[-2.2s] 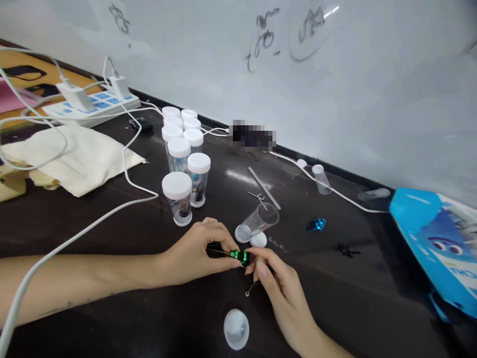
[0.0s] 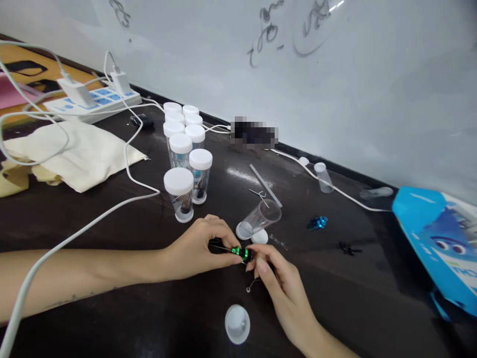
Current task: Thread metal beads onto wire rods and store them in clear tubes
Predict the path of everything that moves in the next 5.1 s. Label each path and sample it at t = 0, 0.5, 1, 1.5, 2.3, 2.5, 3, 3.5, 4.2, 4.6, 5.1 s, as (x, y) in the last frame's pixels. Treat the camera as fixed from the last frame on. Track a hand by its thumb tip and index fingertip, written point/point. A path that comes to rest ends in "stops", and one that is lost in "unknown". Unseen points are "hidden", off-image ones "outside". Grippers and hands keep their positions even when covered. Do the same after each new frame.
right hand: (258, 259)/(247, 250) (255, 261)/(246, 251) (253, 262)/(244, 254) (254, 262)/(245, 252) (253, 262)/(244, 252) (254, 263)/(244, 253) (253, 263)/(243, 253) (254, 262)/(246, 253) (255, 261)/(244, 255) (265, 259)/(251, 250) (300, 182)/(294, 164)

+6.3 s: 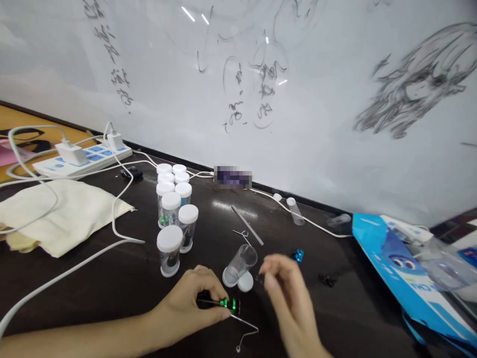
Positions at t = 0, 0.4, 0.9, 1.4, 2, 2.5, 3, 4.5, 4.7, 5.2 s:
right hand: (273, 272)/(268, 260) (246, 318)/(242, 294) (240, 321)/(237, 310) (239, 321)/(235, 311) (241, 320)/(235, 302) (242, 320)/(235, 304) (243, 320)/(234, 306) (249, 314)/(235, 300) (249, 313)/(234, 303) (248, 314)/(234, 305)

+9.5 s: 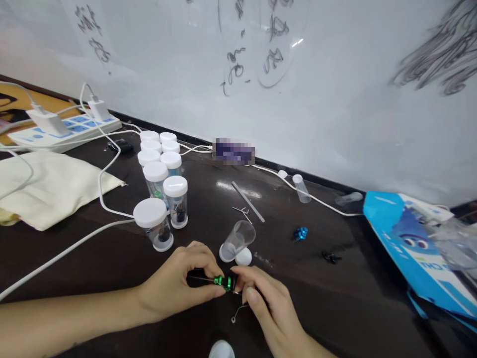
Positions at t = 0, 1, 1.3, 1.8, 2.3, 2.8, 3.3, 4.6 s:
green and black metal beads on a wire rod: (225, 282) (224, 282) (224, 283) (225, 283) (224, 283) (225, 282) (226, 293) (226, 306)
left hand: (223, 288)/(221, 285) (222, 290)/(221, 287) (223, 290)/(220, 285) (223, 289)/(221, 286) (222, 290)/(220, 285) (222, 289)/(221, 286) (224, 299)/(227, 295) (240, 330)/(236, 309)
right hand: (248, 290)/(231, 277) (246, 291)/(229, 280) (246, 290)/(230, 279) (246, 290)/(229, 281) (247, 291)/(230, 278) (247, 289)/(230, 274) (233, 301)/(228, 296) (234, 319)/(225, 317)

